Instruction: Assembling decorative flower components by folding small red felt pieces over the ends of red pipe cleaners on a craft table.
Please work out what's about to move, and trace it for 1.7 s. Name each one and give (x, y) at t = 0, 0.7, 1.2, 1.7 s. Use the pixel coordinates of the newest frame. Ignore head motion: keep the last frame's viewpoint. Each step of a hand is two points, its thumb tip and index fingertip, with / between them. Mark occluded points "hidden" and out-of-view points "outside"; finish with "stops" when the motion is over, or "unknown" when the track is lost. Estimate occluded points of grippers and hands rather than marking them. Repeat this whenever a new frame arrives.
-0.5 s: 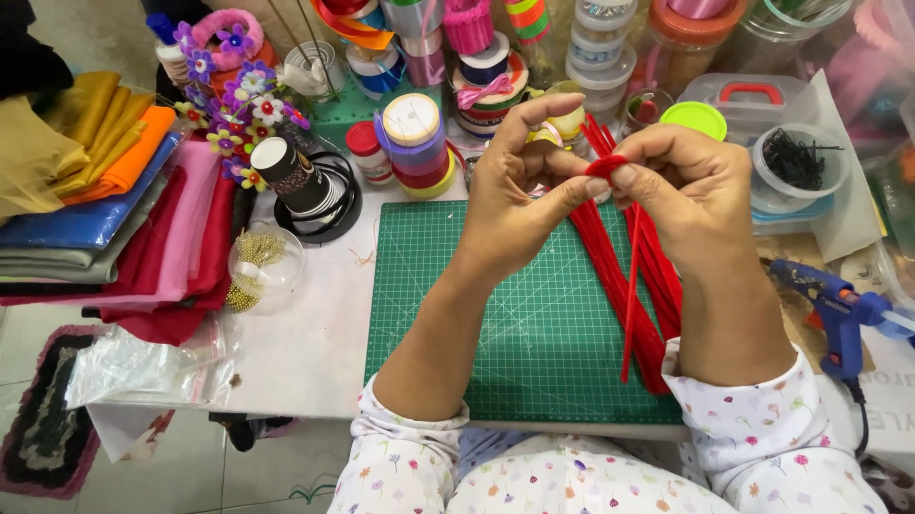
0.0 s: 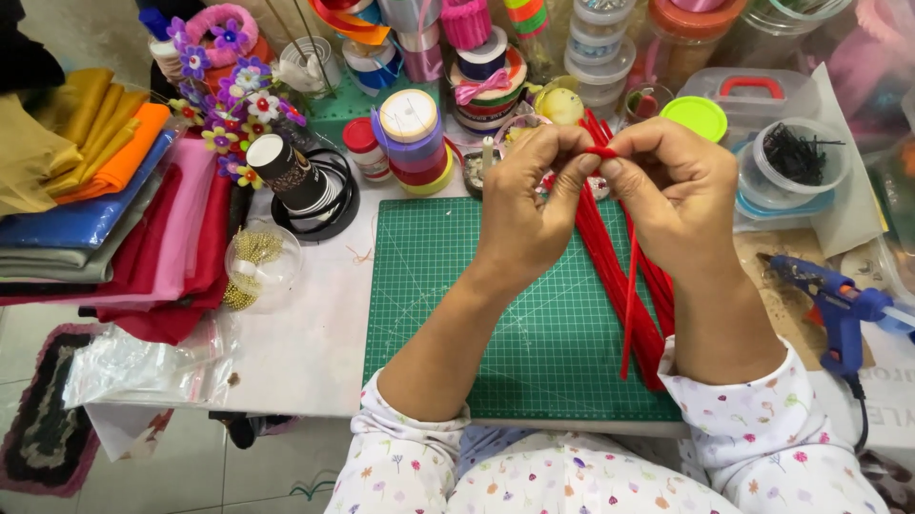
red coiled pipe cleaner flower piece: (602, 153) (578, 146) (578, 143) (555, 162)
left hand: (592, 156)/(592, 158) (554, 136)/(567, 123) (566, 145)/(556, 114) (539, 161)/(524, 114)
right hand: (606, 158)/(609, 158) (585, 147)/(591, 140) (590, 149)/(585, 143) (679, 310)/(688, 272)

